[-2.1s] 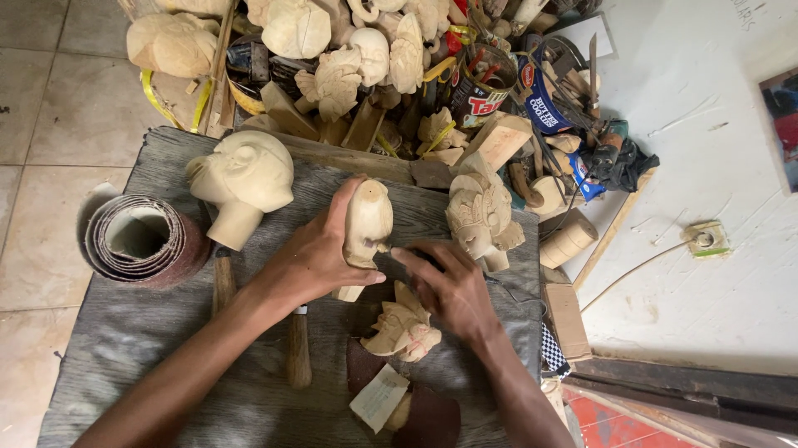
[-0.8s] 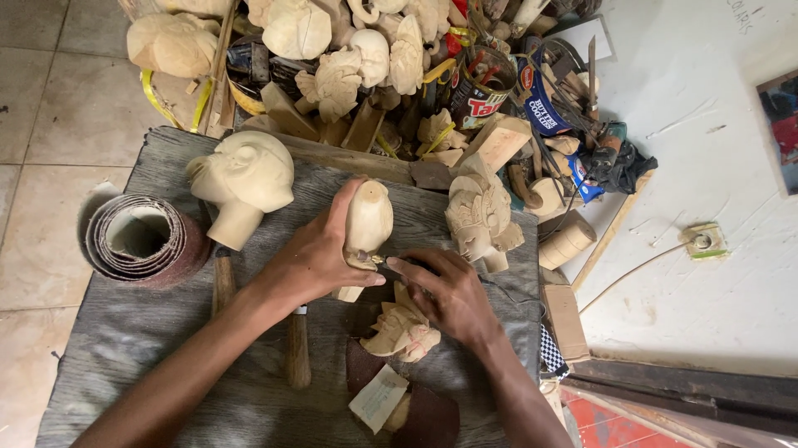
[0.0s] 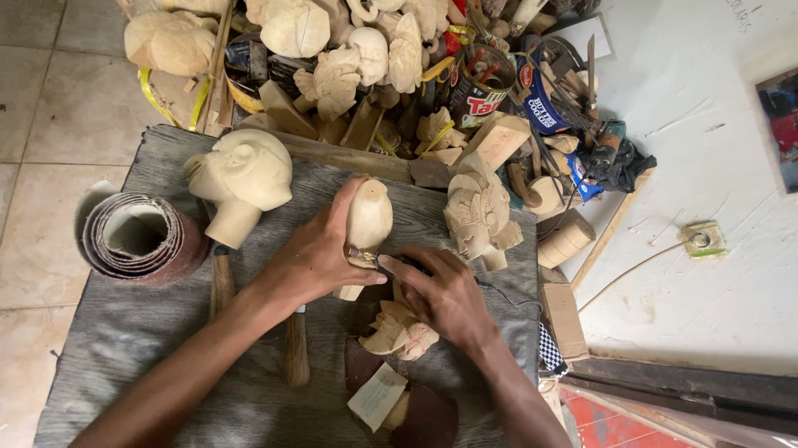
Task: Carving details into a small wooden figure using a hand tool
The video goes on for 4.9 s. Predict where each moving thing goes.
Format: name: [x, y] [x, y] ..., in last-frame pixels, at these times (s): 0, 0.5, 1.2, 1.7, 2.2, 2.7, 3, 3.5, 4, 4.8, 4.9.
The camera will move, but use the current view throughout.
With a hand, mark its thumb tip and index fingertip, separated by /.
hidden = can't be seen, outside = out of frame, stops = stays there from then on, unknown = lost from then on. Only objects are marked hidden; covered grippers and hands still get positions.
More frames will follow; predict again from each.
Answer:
handheld rotary carving tool: [399, 270] [408, 252] [402, 262] [403, 268] [403, 268] [403, 269] [414, 258] [412, 261] [412, 263] [420, 255] [419, 257]
right hand: [402, 275]/[383, 262] [411, 259]/[393, 244] [404, 270]/[389, 252] [404, 275]/[386, 256] [400, 275]/[381, 255] [403, 276]/[388, 258] [409, 266]/[396, 246] [410, 272]/[396, 250] [411, 275]/[394, 254] [415, 265]/[403, 238] [413, 266]/[401, 240]

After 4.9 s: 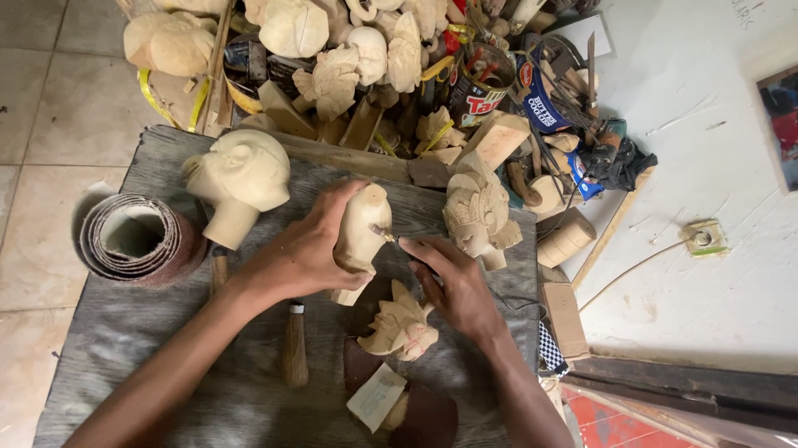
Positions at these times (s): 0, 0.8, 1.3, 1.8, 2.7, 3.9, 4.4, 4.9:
handheld rotary carving tool: [418, 256] [415, 260] [410, 273] [410, 274] [412, 276] [420, 262] [414, 274] [418, 275]
left hand: [371, 280]/[366, 180] [380, 277]/[372, 185] [379, 285]/[376, 187] [377, 281]/[377, 188] [383, 285]/[365, 192] [381, 293]/[369, 190] stops
right hand: [412, 266]/[399, 240] [413, 269]/[398, 247] [408, 280]/[389, 258] [408, 282]/[388, 258] [413, 284]/[395, 267] [416, 270]/[398, 244] [412, 283]/[392, 265] [416, 286]/[392, 266]

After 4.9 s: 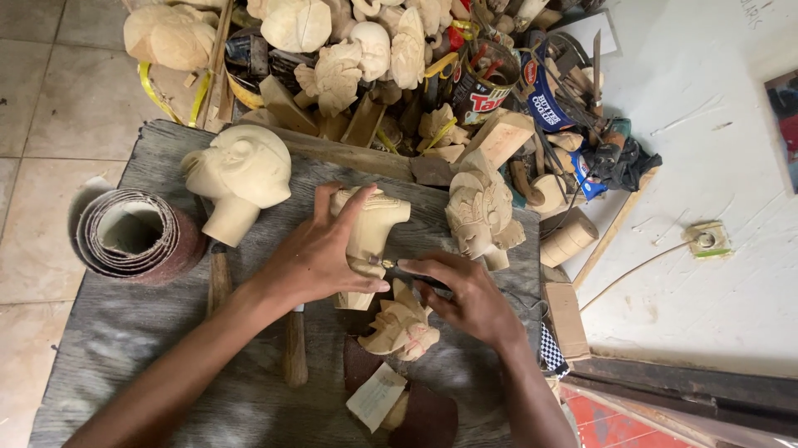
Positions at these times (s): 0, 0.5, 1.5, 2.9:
handheld rotary carving tool: [420, 275] [420, 274] [420, 246] [421, 273]
right hand: [418, 286]/[394, 266] [418, 286]/[398, 266] [418, 256]/[407, 233] [417, 282]/[398, 261]

